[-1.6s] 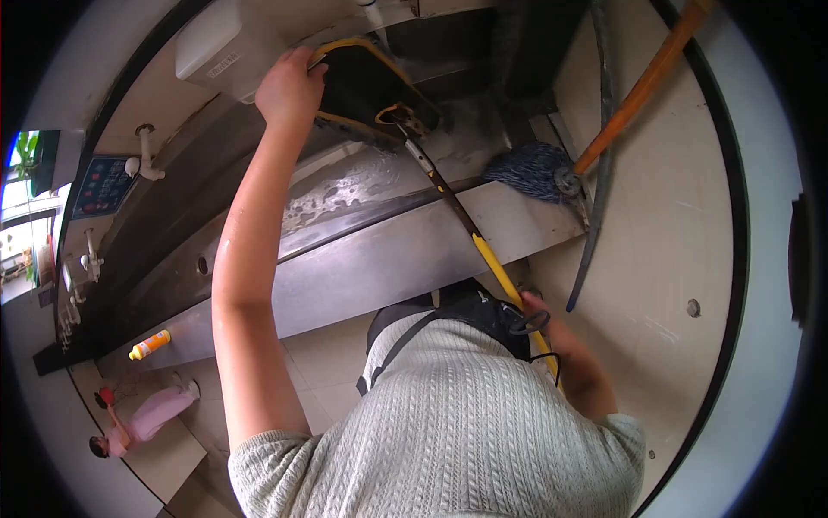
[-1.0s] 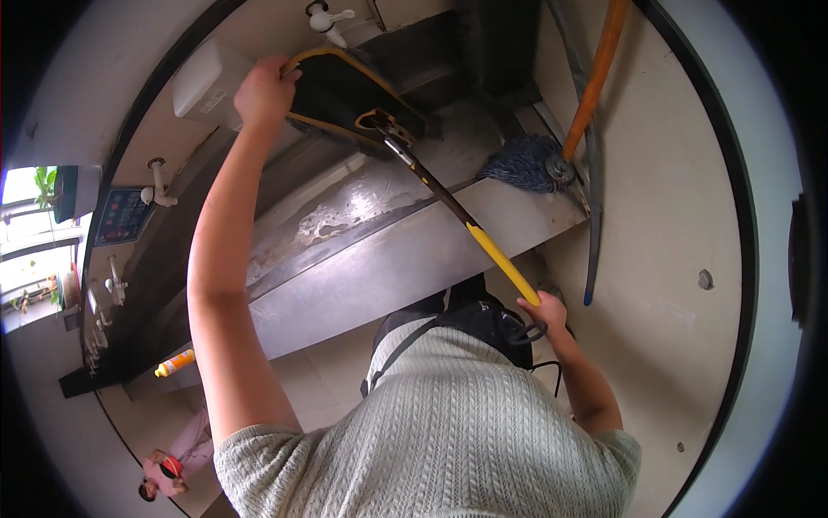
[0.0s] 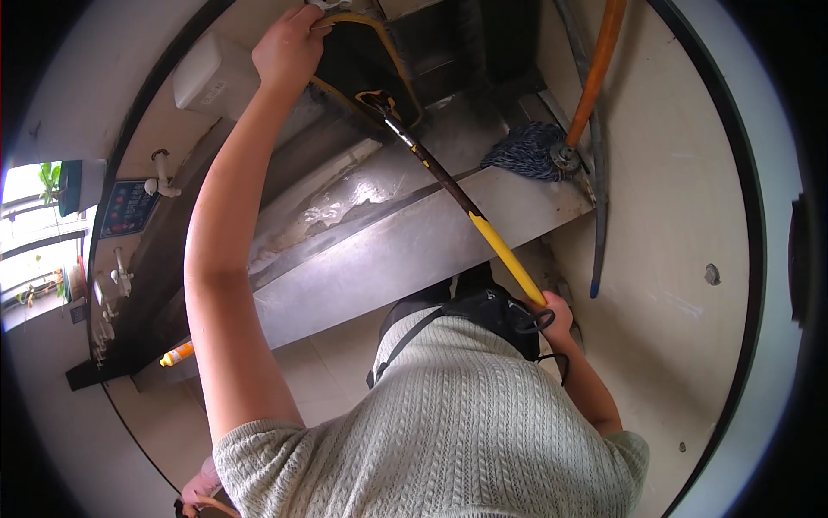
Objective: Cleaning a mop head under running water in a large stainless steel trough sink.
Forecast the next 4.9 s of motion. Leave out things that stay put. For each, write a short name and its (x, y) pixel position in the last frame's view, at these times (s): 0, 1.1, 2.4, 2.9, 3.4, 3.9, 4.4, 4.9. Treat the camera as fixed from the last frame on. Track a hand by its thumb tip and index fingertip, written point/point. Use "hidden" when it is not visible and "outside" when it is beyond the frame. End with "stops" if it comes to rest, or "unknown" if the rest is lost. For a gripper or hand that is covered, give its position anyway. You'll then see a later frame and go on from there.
left hand: (327, 23)/(319, 14) (320, 53)/(311, 47) (294, 60)/(279, 55) (304, 62)/(289, 56) (296, 77)/(279, 72) (301, 71)/(283, 65) (323, 60)/(307, 52) (345, 50)/(332, 37)
right hand: (525, 301)/(536, 302) (529, 298)/(540, 297) (529, 280)/(546, 282) (526, 288)/(543, 291) (533, 294)/(548, 295) (538, 297)/(551, 298) (538, 305)/(550, 302) (537, 308)/(548, 306)

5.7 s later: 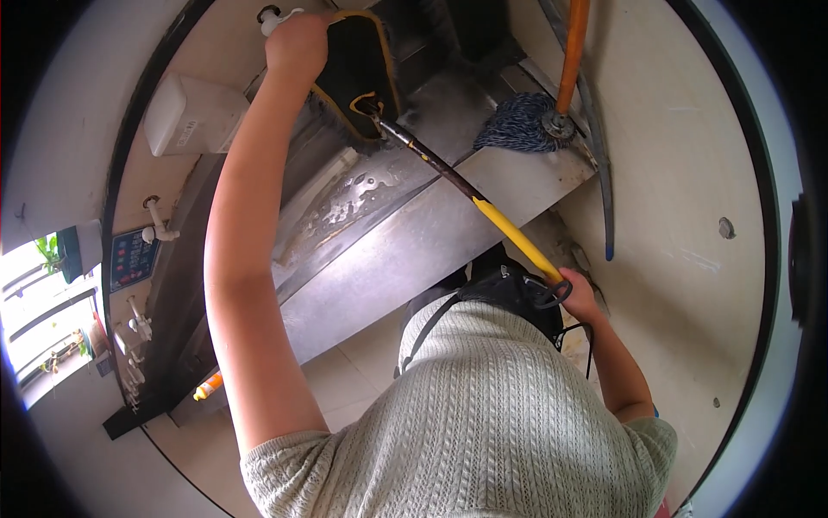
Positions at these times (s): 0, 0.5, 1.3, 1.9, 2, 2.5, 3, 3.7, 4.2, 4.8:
left hand: (316, 37)/(325, 18) (343, 27)/(356, 12) (341, 19)/(358, 2) (348, 19)/(365, 4) (347, 22)/(364, 8) (358, 17)/(365, 13) (364, 18)/(370, 13) (367, 23)/(370, 8) (375, 15)/(375, 6) (356, 23)/(367, 11)
right hand: (547, 281)/(554, 278) (551, 289)/(553, 285) (552, 285)/(551, 281) (550, 285)/(552, 280) (550, 284)/(551, 278) (556, 267)/(551, 263) (550, 252)/(541, 253) (562, 253)/(558, 254) (582, 254)/(575, 256) (564, 254)/(555, 253)

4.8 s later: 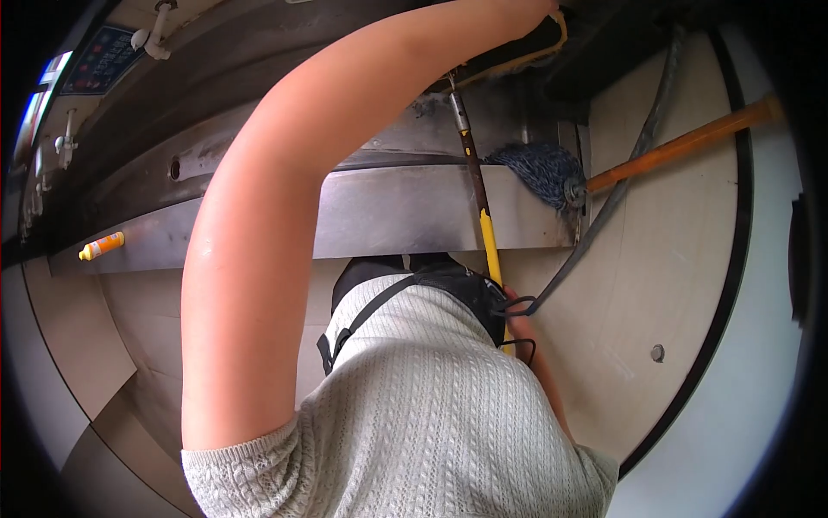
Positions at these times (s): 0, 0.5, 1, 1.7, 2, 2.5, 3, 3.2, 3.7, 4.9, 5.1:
left hand: (535, 8)/(547, 8) outside (532, 10)/(532, 6) outside outside outside outside (475, 3)/outside outside outside outside
right hand: (508, 292)/(499, 286) (498, 288)/(487, 288) (493, 285)/(486, 278) (473, 277)/(465, 270) (481, 279)/(474, 271) (503, 287)/(501, 276) (502, 291)/(499, 279) (505, 288)/(499, 279) (507, 289)/(508, 285) (497, 289)/(501, 287) (500, 288)/(504, 287)

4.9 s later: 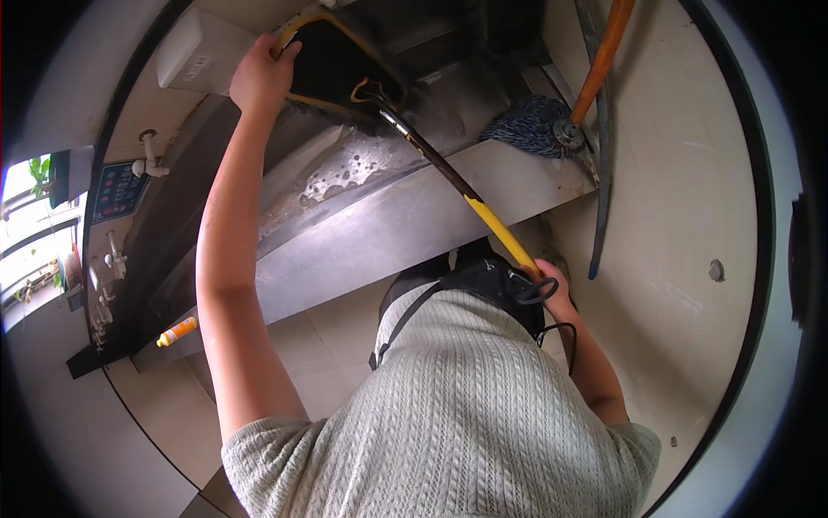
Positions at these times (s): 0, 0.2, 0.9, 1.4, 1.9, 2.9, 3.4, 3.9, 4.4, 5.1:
flat mop with yellow handle: (441, 164) (440, 164) (442, 168) (452, 173) (447, 166) (443, 157) (446, 146) (449, 146) (447, 149) (446, 152)
left hand: (297, 45)/(275, 48) (293, 47)/(271, 51) (299, 39)/(278, 41) (276, 34)/(254, 39) (288, 30)/(265, 34) (337, 7)/outside outside outside outside outside
right hand: (523, 269)/(529, 266) (523, 267)/(531, 265) (525, 271)/(533, 268) (539, 292)/(548, 278) (533, 283)/(538, 273) (529, 284)/(531, 283) (525, 272)/(527, 287) (529, 276)/(531, 289) (527, 277)/(526, 289) (527, 284)/(531, 283)

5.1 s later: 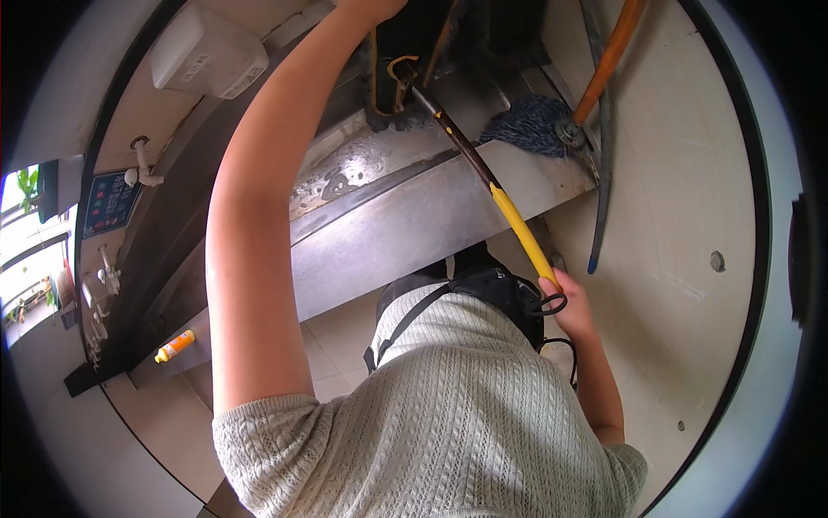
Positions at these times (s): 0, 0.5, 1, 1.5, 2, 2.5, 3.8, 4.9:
flat mop with yellow handle: (470, 153) (470, 154) (467, 156) (470, 145) (469, 128) (469, 133) hidden (466, 132)
left hand: outside outside outside (359, 3)/(352, 10) (353, 6)/(347, 7) outside/(345, 3) (305, 41)/(330, 25) (360, 14)/(359, 19)
right hand: (545, 280)/(548, 278) (545, 286)/(551, 287) (544, 289)/(551, 285) (545, 277)/(554, 275) (543, 250)/(551, 254) (531, 240)/(540, 238) (326, 2)/(322, 9) outside

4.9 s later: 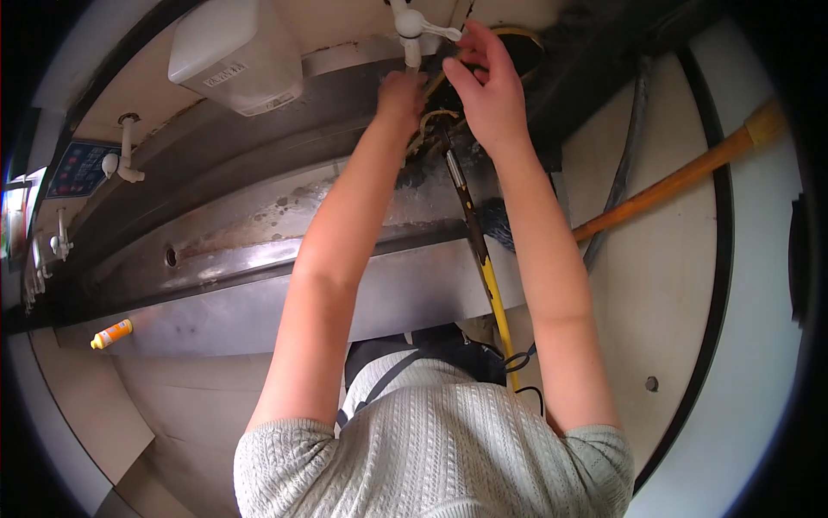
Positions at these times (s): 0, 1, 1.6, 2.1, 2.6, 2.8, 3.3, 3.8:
flat mop with yellow handle: (470, 218) (470, 218) (470, 220) (460, 223) (448, 249) (453, 262) (464, 270) (470, 320)
left hand: (420, 71)/(417, 75) (461, 276)/(453, 266) (498, 265)/(490, 256) (490, 268)/(485, 264) (479, 298)/(477, 296) (489, 236)/(497, 221) (459, 117)/(459, 89) (347, 120)/(320, 77)
right hand: (449, 63)/(466, 32) (513, 336)/(524, 324) (517, 371)/(522, 372) (507, 384)/(513, 376) (497, 397)/(501, 391) (498, 399)/(501, 395) (505, 396)/(508, 389) (507, 410)/(510, 403)

